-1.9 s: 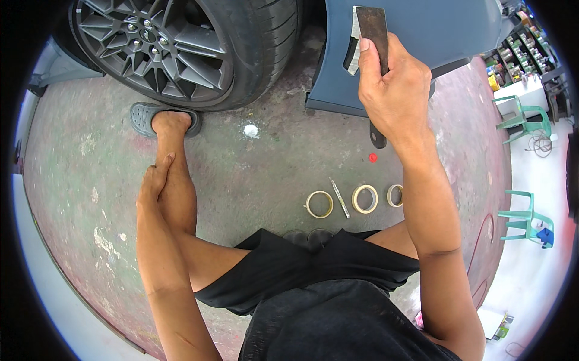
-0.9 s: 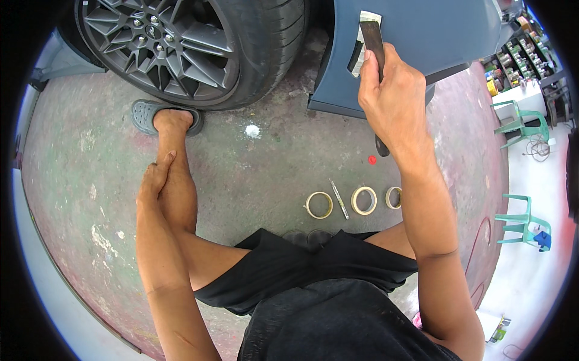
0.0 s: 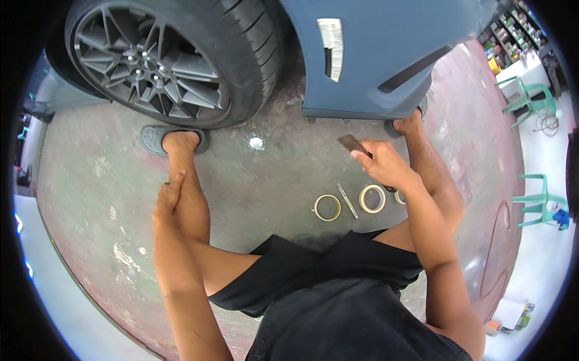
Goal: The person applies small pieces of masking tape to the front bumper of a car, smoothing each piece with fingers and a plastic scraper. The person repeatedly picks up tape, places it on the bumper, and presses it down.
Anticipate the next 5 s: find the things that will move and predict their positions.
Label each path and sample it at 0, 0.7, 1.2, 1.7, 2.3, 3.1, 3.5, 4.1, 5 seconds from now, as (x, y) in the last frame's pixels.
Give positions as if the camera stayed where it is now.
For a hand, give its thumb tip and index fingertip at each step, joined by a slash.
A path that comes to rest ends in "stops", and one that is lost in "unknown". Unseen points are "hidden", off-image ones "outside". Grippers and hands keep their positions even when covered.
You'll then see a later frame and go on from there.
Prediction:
dark-handled scraper: (368, 161) (324, 161) stops
thin masking tape roll: (327, 208) (327, 208) (327, 208) (327, 208) (329, 206) (325, 173) (332, 167) (331, 194) (334, 190)
left hand: (183, 172)/(169, 188) (182, 170)/(165, 187) (187, 169)/(172, 181) (202, 157)/(190, 155) (319, 203)/(314, 198) (292, 169)/(297, 169) (320, 176)/(318, 161) (312, 190)/(310, 189) (313, 189)/(311, 192)
right hand: (357, 154)/(361, 154) (324, 149)/(331, 142) (404, 119)/(406, 113) (391, 109)/(388, 98) (410, 113)/(408, 106) (327, 184)/(332, 151) (332, 179)/(337, 144) (324, 194)/(319, 164) (332, 196)/(319, 168)

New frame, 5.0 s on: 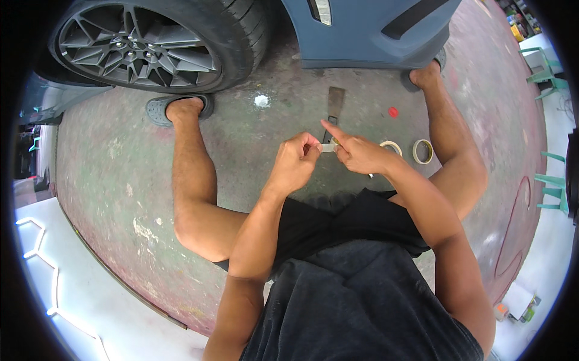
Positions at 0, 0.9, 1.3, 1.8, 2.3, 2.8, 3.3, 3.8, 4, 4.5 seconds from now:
thin masking tape roll: (341, 147) (334, 153) hidden hidden hidden (336, 183) stops
small strip of masking tape: (327, 147) (316, 147) (299, 135) (300, 143) (266, 131) (279, 124) (292, 126) (298, 105) (306, 99) (313, 99)
left hand: (318, 147)/(317, 150) (319, 145)/(307, 151) (309, 136)/(293, 133) (305, 138)/(290, 136) (279, 133)/(267, 126) (271, 131)/(262, 114) (283, 130)/(279, 116) (280, 99)/(271, 87) (274, 100)/(274, 92) (282, 100)/(300, 114)
right hand: (340, 153)/(326, 123) (333, 158)/(318, 125) (320, 157)/(307, 125) (319, 155)/(319, 154) (303, 174)/(303, 163) (317, 160)/(315, 143) (305, 131)/(308, 126) (308, 114)/(309, 117) (317, 107)/(315, 109) (328, 109)/(331, 102)

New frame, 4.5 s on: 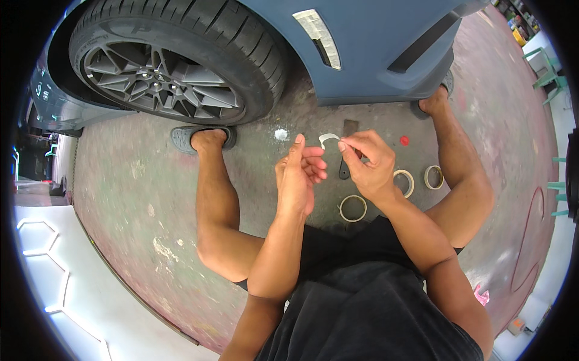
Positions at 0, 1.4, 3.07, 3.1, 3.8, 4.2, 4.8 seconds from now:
small strip of masking tape: (328, 137) (313, 63) (301, 58) (301, 58) (305, 54) stops
left hand: (300, 138)/(317, 150) (297, 48)/(296, 54) (286, 46)/(286, 50) (285, 46)/(285, 50) (290, 42)/(292, 46) (290, 42)/(290, 47) (299, 38)/(296, 44)
right hand: (342, 145)/(344, 139) (332, 82)/(334, 78) (316, 77)/(321, 74) (315, 78)/(320, 74) (319, 71)/(323, 71) stops

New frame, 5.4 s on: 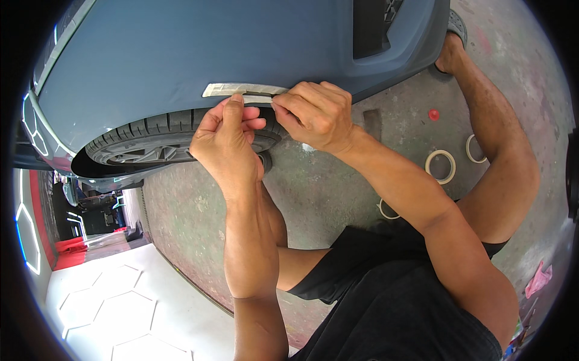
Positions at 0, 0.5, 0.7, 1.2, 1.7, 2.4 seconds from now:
small strip of masking tape: (257, 99) (258, 99) (257, 99) (255, 97) (260, 90) (270, 92)
left hand: (236, 95)/(239, 98) (236, 96)/(239, 100) (236, 97)/(239, 100) (235, 96)/(240, 98) (222, 127)/(231, 119) (244, 138)/(242, 128)
right hand: (280, 103)/(282, 102) (281, 100)/(282, 102) (279, 102)/(285, 104) (267, 103)/(278, 102) (275, 94)/(280, 96) (263, 91)/(277, 88)

